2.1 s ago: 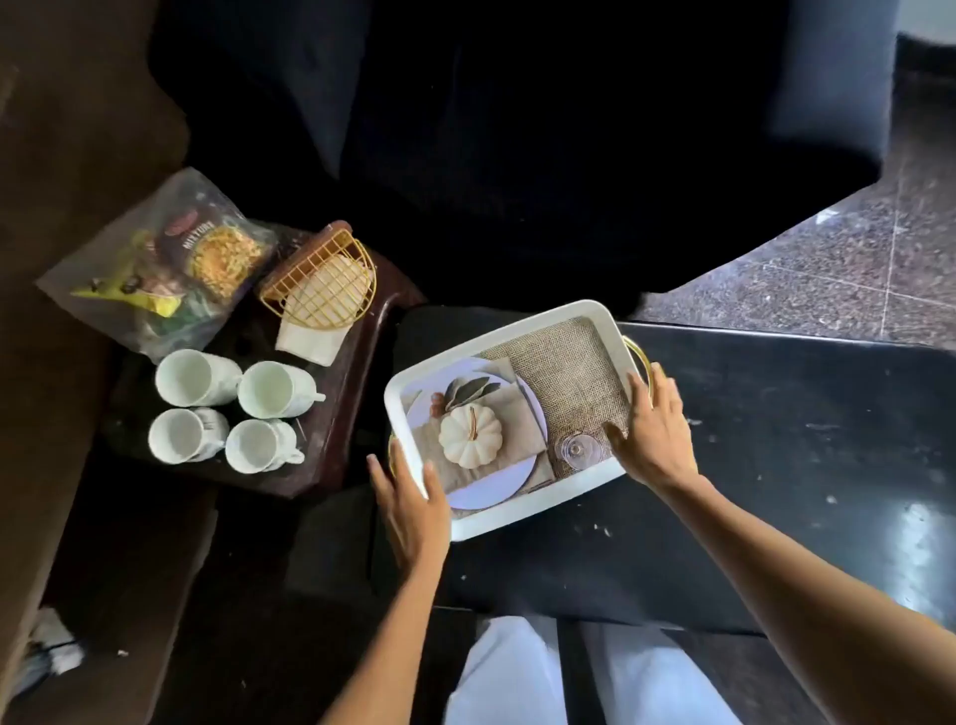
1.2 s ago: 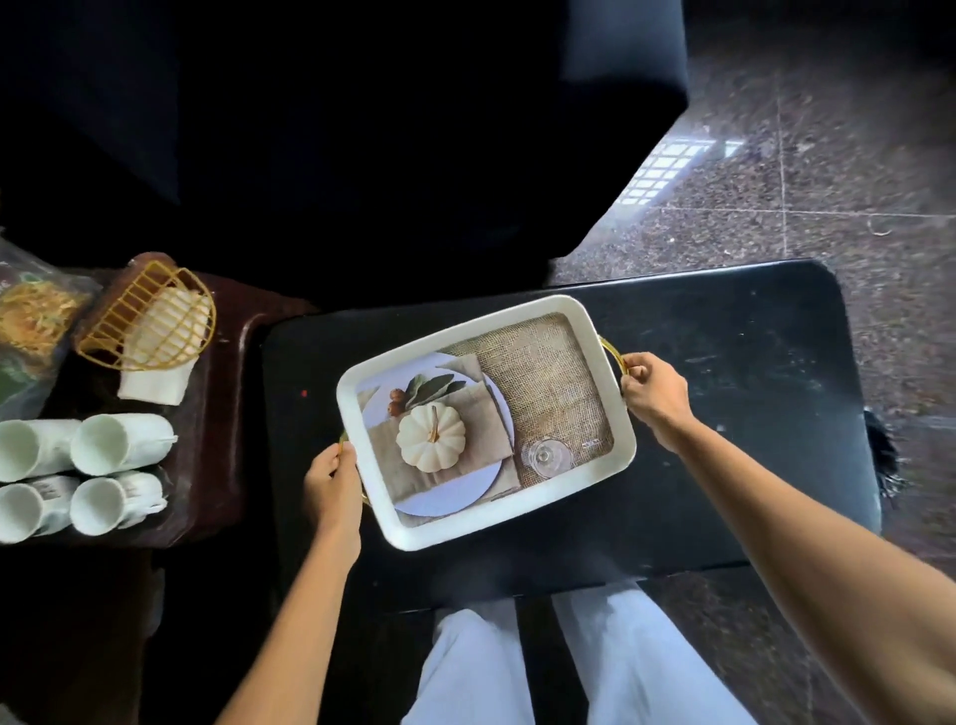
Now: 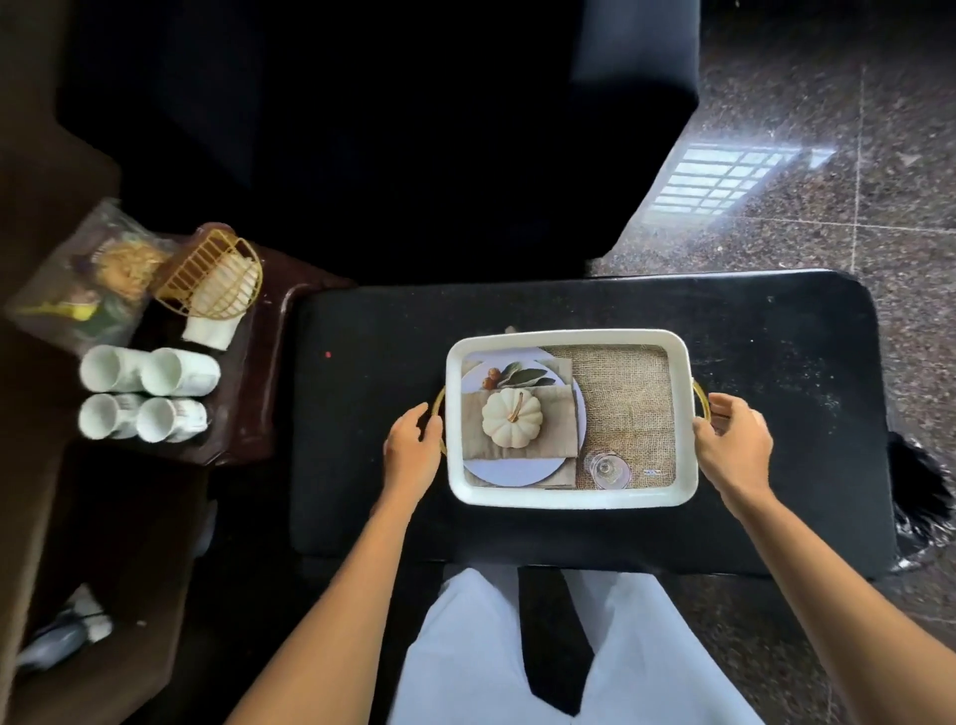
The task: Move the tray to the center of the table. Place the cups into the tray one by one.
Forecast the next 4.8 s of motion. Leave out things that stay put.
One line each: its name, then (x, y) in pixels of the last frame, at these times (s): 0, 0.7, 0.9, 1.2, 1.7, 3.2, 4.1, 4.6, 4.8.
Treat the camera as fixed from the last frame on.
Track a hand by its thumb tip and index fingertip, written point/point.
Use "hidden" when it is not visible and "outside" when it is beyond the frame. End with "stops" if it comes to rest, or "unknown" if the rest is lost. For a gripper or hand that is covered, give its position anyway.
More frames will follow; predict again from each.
small white cup: (169, 420) (169, 420) (169, 420) (169, 420) (179, 418) (476, 469) stops
left hand: (434, 420)/(425, 402) (180, 540)/(164, 503) (123, 505)/(114, 476) (102, 474)/(119, 453) (134, 459)/(159, 441) (452, 461)/(456, 449) (149, 443)/(159, 426) (29, 428)/(60, 412) (48, 428)/(79, 412)
right hand: (699, 421)/(709, 401) (328, 490)/(317, 464) (211, 484)/(206, 462) (173, 456)/(180, 429) (204, 427)/(207, 429) (508, 475)/(504, 463) (323, 422)/(313, 405) (139, 433)/(137, 409) (129, 435)/(132, 412)

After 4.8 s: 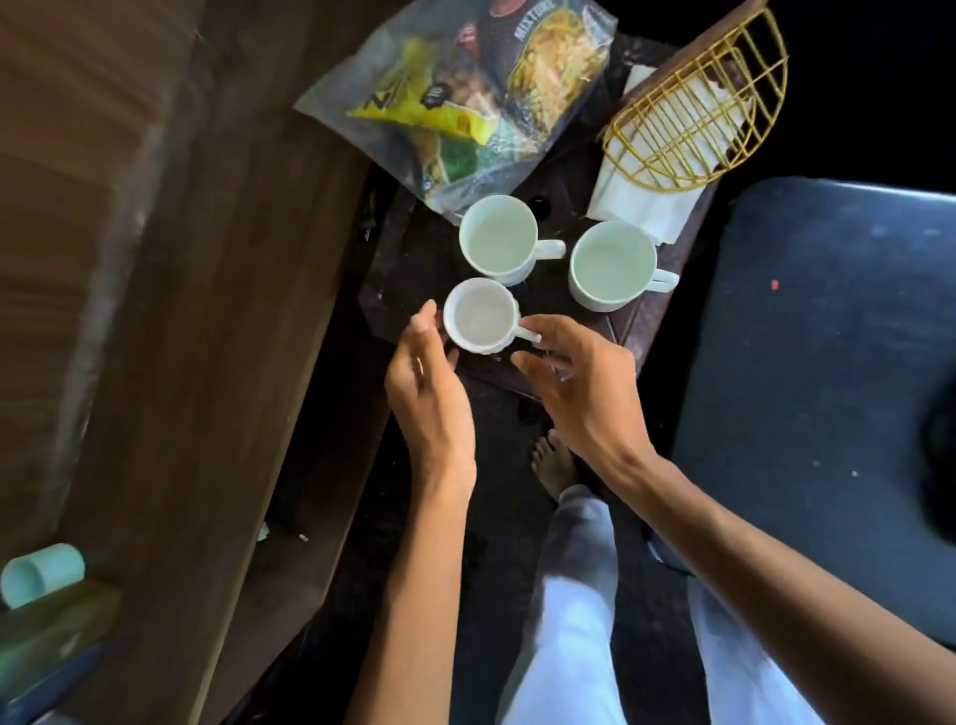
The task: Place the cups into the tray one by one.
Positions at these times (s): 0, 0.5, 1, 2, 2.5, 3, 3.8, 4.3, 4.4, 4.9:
small white cup: (482, 315) (566, 372) outside outside outside stops
pale green-white mug: (614, 265) (614, 265) (614, 265) (614, 265) (614, 265) (614, 265) (626, 276) outside outside outside
left hand: (418, 320)/(434, 302) (500, 380)/(529, 366) outside outside outside (556, 329)/(577, 307) (547, 285)/(577, 275) (902, 367)/(954, 369) outside outside
right hand: (517, 355)/(520, 320) (627, 392)/(619, 383) outside outside outside (815, 358)/(812, 335) (671, 296)/(673, 282) outside outside outside

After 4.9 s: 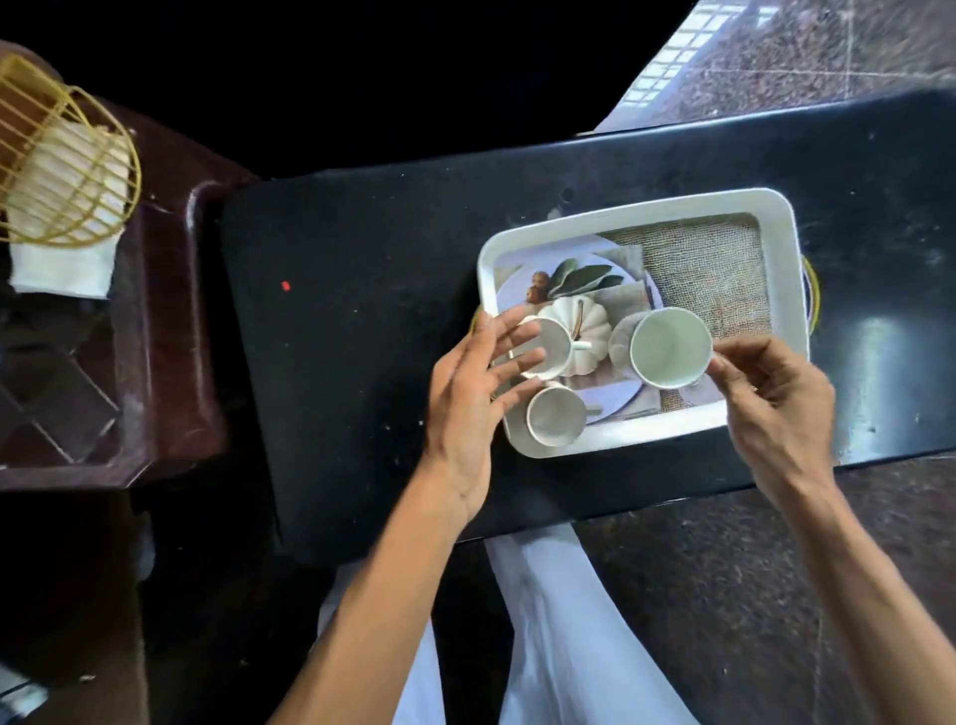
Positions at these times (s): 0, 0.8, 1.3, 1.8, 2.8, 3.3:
pale green-white mug: (663, 348) (638, 401) (617, 400) stops
pale green-white mug: outside outside outside outside outside (303, 352)
left hand: (488, 314)/(529, 316) (487, 342)/(518, 340) (315, 367)/(362, 348) outside outside (153, 381)/(220, 359)
right hand: (706, 354)/(709, 347) (681, 403)/(676, 397) (651, 406)/(651, 350) (204, 395)/(183, 353) outside (319, 355)/(307, 349)

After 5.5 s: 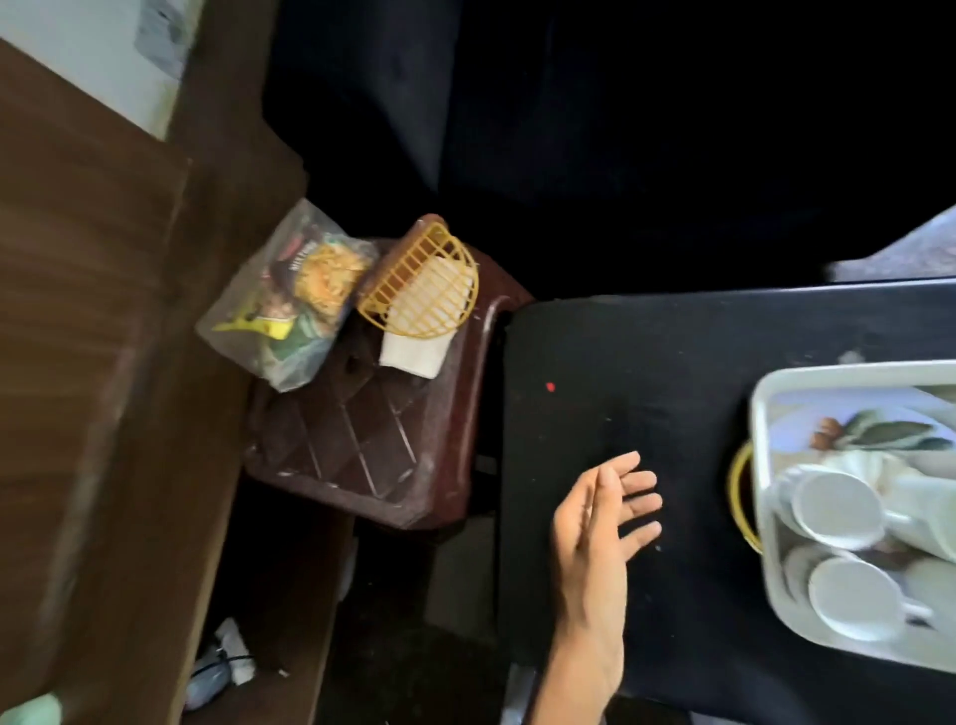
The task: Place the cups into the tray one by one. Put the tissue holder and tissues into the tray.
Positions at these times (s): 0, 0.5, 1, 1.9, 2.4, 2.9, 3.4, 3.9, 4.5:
gold wire tissue holder with wooden base: (420, 278) (420, 278) (420, 278) (656, 481) outside outside outside outside outside

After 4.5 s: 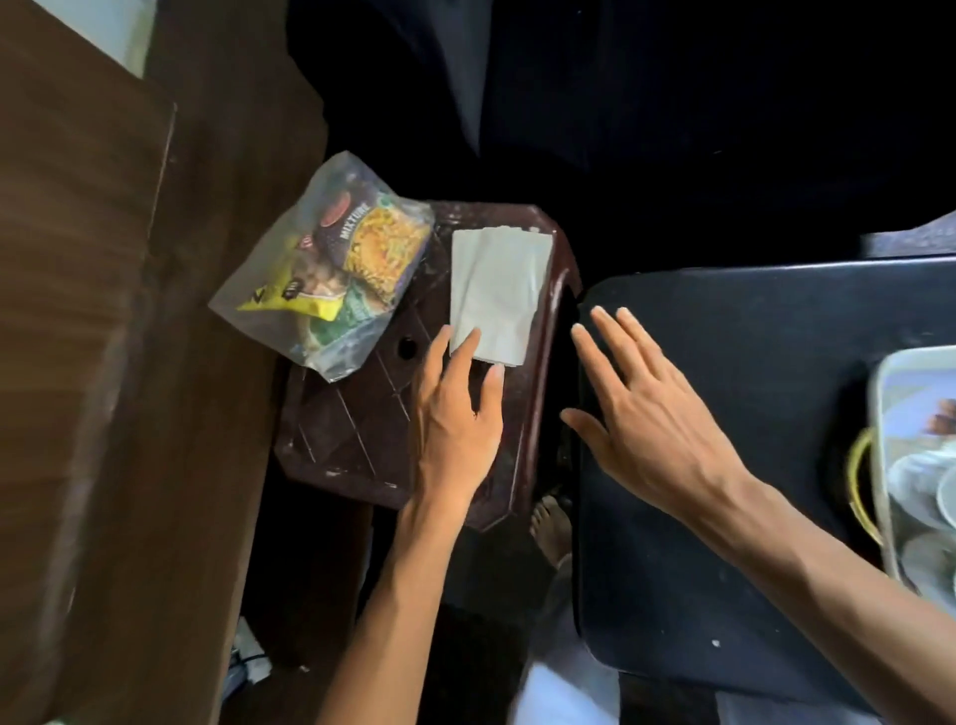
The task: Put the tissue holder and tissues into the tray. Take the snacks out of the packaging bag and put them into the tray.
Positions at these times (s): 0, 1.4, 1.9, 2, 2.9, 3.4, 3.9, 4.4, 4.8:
white tissues: (497, 293) (624, 361) outside outside outside outside stops
left hand: (496, 368)/(479, 331) (604, 372)/(593, 356) outside outside outside outside (722, 426)/(667, 349) (336, 381)/(298, 344) (238, 315)/(202, 311)
right hand: (567, 408)/(588, 323) (653, 408)/(657, 382) outside outside outside outside (746, 472)/(780, 379) (436, 427)/(479, 324) (366, 424)/(406, 333)

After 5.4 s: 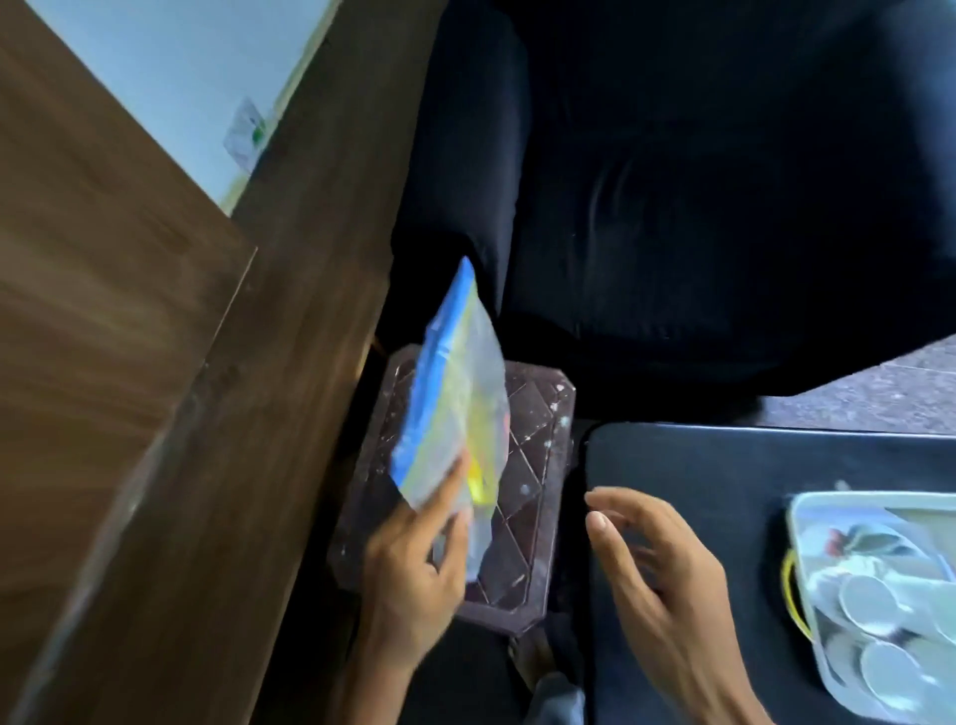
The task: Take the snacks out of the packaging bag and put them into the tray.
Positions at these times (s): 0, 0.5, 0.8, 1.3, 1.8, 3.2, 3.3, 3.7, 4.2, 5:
clear zip bag of snacks: (453, 419) outside outside outside outside outside outside outside outside outside
yellow soya chunks packet: (471, 456) outside outside outside outside outside outside outside outside outside
left hand: (466, 510)/(452, 451) outside outside outside unknown
right hand: (591, 518)/(581, 508) outside outside outside unknown

